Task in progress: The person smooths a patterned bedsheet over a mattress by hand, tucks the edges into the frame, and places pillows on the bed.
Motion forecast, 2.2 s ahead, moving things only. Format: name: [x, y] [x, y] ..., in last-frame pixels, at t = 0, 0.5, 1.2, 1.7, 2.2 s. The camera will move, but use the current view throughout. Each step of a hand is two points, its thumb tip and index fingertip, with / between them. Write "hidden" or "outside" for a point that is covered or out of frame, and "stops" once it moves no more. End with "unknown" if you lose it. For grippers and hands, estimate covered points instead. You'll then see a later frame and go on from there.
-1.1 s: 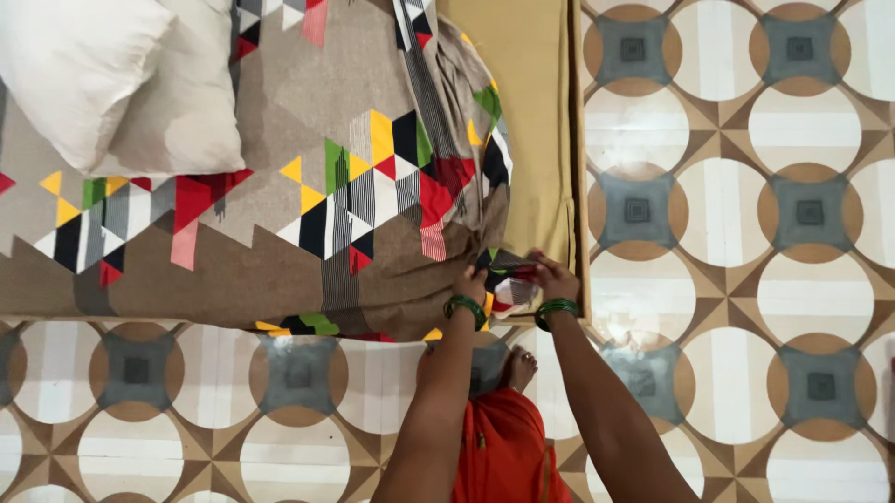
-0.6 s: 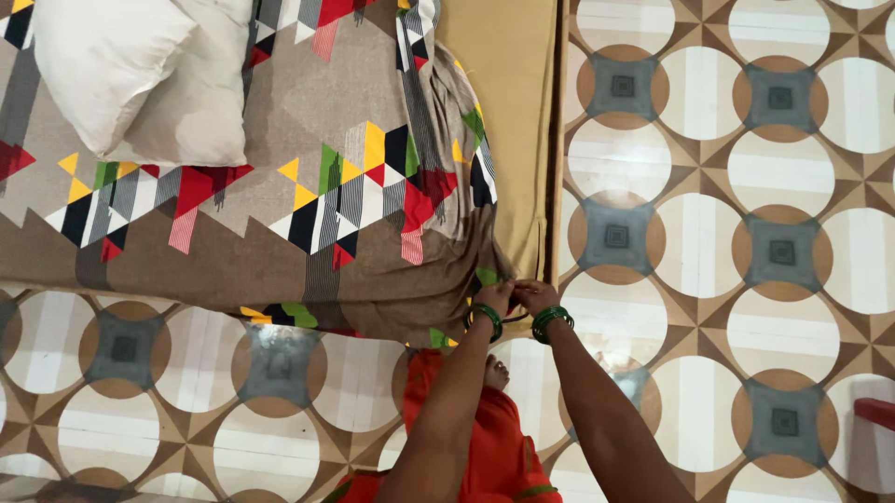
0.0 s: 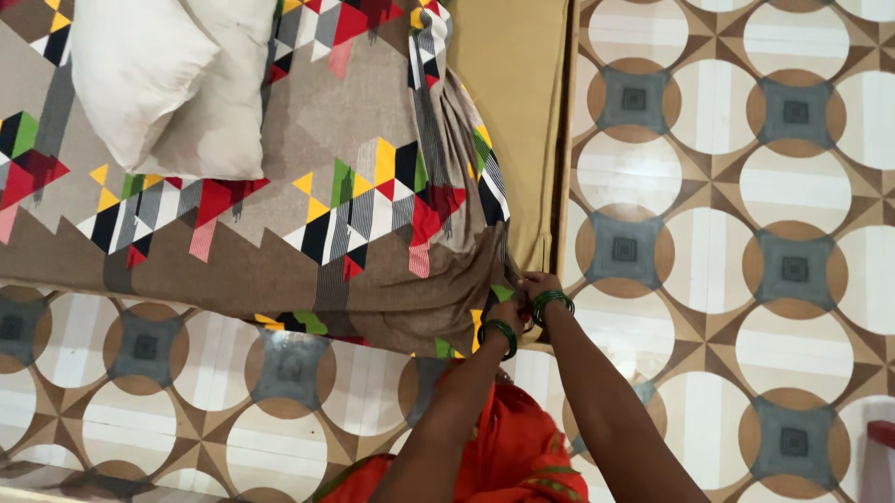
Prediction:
patterned brown bedsheet: [322, 210] [320, 205] [298, 206] [284, 200] [239, 116]
left hand: [522, 313]/[523, 310] [512, 287]/[511, 277] [506, 303]/[506, 298] [465, 337]/[476, 322] [322, 283]/[323, 275]
right hand: [514, 276]/[517, 271] [516, 253]/[514, 248] [497, 230]/[496, 236] [491, 261]/[467, 241] [371, 261]/[357, 253]

